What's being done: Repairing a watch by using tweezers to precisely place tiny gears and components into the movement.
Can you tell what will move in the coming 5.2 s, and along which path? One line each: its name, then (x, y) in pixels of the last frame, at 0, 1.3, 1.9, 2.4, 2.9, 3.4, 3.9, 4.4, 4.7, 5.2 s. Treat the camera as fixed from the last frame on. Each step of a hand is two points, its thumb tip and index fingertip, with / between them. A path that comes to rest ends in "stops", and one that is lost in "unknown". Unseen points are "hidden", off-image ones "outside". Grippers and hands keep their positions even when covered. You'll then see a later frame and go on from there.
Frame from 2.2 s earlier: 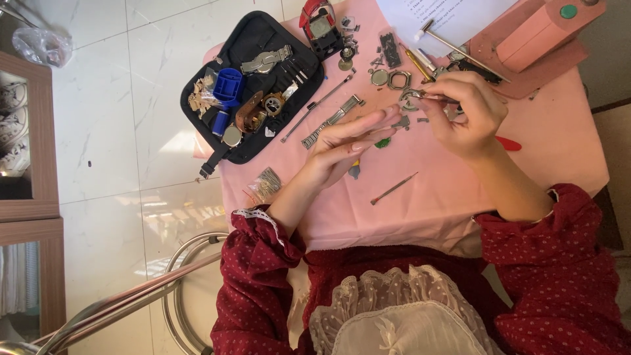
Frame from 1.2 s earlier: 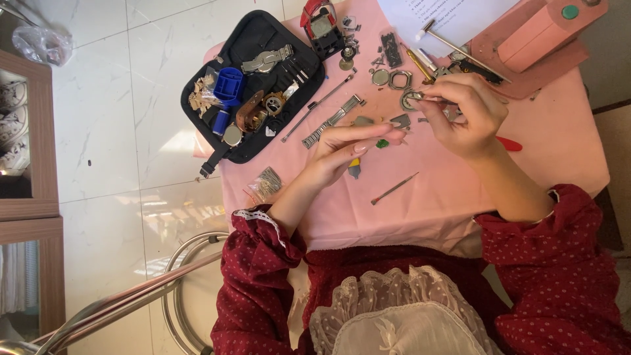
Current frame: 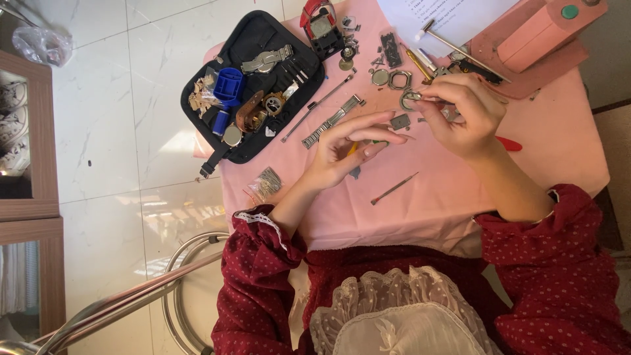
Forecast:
metal tweezers: (433, 99) (405, 117) stops
left hand: (377, 151)/(394, 112) (369, 128)/(351, 80) (371, 127)/(355, 82) (374, 129)/(358, 82) (373, 129)/(356, 81) (373, 129)/(357, 83) (372, 128)/(355, 81) (371, 129)/(358, 85) (371, 127)/(357, 82) (370, 128)/(363, 89)
right hand: (418, 93)/(422, 90) (395, 110)/(394, 113) (399, 110)/(391, 114) (397, 110)/(393, 115) (397, 107)/(397, 110) (397, 111)/(395, 117) (400, 109)/(400, 116) stops

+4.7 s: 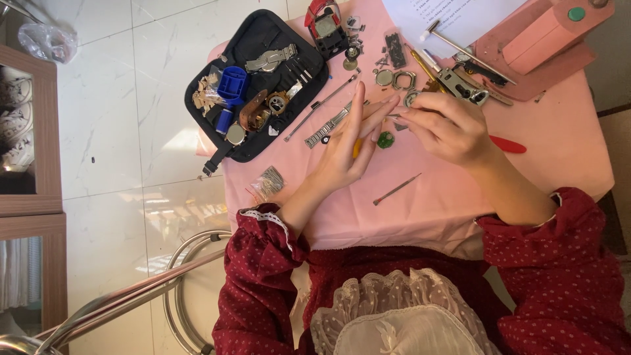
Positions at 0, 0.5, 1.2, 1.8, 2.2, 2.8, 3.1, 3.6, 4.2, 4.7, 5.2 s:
metal tweezers: (408, 115) (407, 117) (406, 118) (411, 124) (407, 136) (400, 136) (395, 139) (395, 139) (398, 141) (397, 147) (416, 105)
left hand: (375, 127)/(362, 82) (374, 128)/(368, 89) (370, 127)/(370, 89) (371, 128)/(368, 87) (375, 130)/(369, 87) (372, 124)/(376, 87) (373, 123)/(372, 84) (373, 127)/(364, 82) (371, 127)/(364, 82) (370, 125)/(365, 81) (365, 123)/(333, 70)
right hand: (402, 107)/(402, 110) (402, 110)/(403, 113) (400, 111)/(402, 115) (393, 126)/(398, 113) (395, 123)/(386, 115) (395, 122)/(384, 114) (394, 123)/(381, 116) (391, 120)/(385, 114) (392, 122)/(388, 116) (397, 119)/(385, 114) (413, 108)/(395, 85)

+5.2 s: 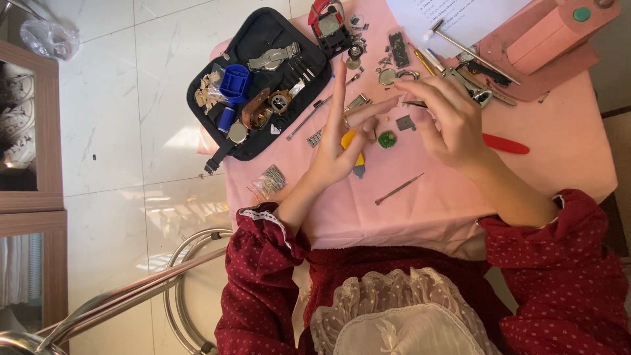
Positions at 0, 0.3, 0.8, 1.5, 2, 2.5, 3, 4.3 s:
metal tweezers: (420, 105) (407, 111) (399, 115) stops
left hand: (368, 122)/(337, 69) (369, 125)/(338, 71) (369, 126)/(346, 75) (371, 124)/(350, 77) (374, 122)/(353, 76) (374, 123)/(352, 77) (374, 125)/(363, 84) (373, 126)/(360, 85)
right hand: (416, 108)/(398, 84) (405, 107)/(399, 94) (397, 114)/(386, 105) (400, 113)/(388, 104) (401, 113)/(386, 104) (401, 116)/(388, 107) stops

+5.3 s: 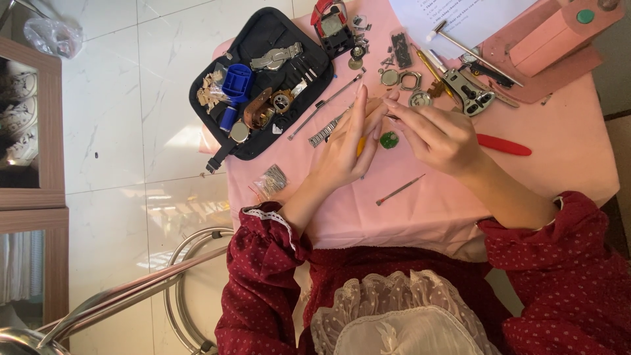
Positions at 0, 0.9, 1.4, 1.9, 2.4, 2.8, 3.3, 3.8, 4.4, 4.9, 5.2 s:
metal tweezers: (399, 118) (400, 117) (400, 117) (400, 116) (400, 119) (401, 118) (400, 130) (396, 132) (394, 137) (409, 116) (404, 125)
left hand: (377, 127)/(366, 86) (376, 127)/(364, 86) (378, 127)/(367, 87) (377, 127)/(364, 87) (377, 128)/(365, 89) (379, 125)/(359, 80) (378, 123)/(374, 84) (374, 121)/(381, 86) (376, 126)/(380, 90) (376, 129)/(363, 80) (375, 128)/(365, 80)

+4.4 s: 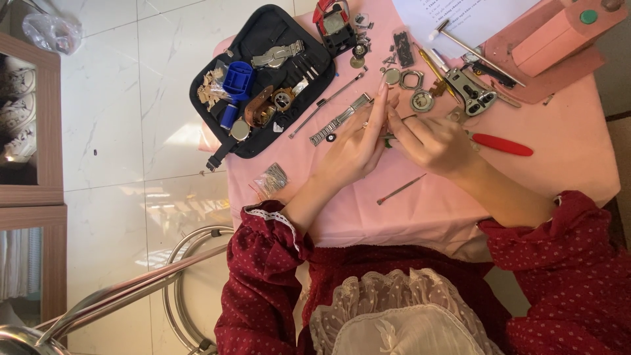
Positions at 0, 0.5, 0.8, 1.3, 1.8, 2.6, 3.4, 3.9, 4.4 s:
metal tweezers: (396, 136) (412, 115) (406, 125) (397, 138) (401, 131) (398, 137) (410, 126) (409, 115) (403, 118)
left hand: (378, 125)/(384, 88) (378, 128)/(367, 79) (377, 127)/(369, 79) (377, 132)/(371, 84) (380, 129)/(371, 81) (378, 131)/(370, 83) (379, 130)/(367, 79) (374, 122)/(346, 68) (375, 124)/(349, 70)
right hand: (406, 125)/(395, 115) (400, 114)/(399, 105) (404, 119)/(395, 113) (399, 124)/(394, 122) (400, 123)/(394, 116) (399, 124)/(393, 120) (400, 118)/(396, 114) (410, 112)/(396, 90) (409, 114)/(390, 96)

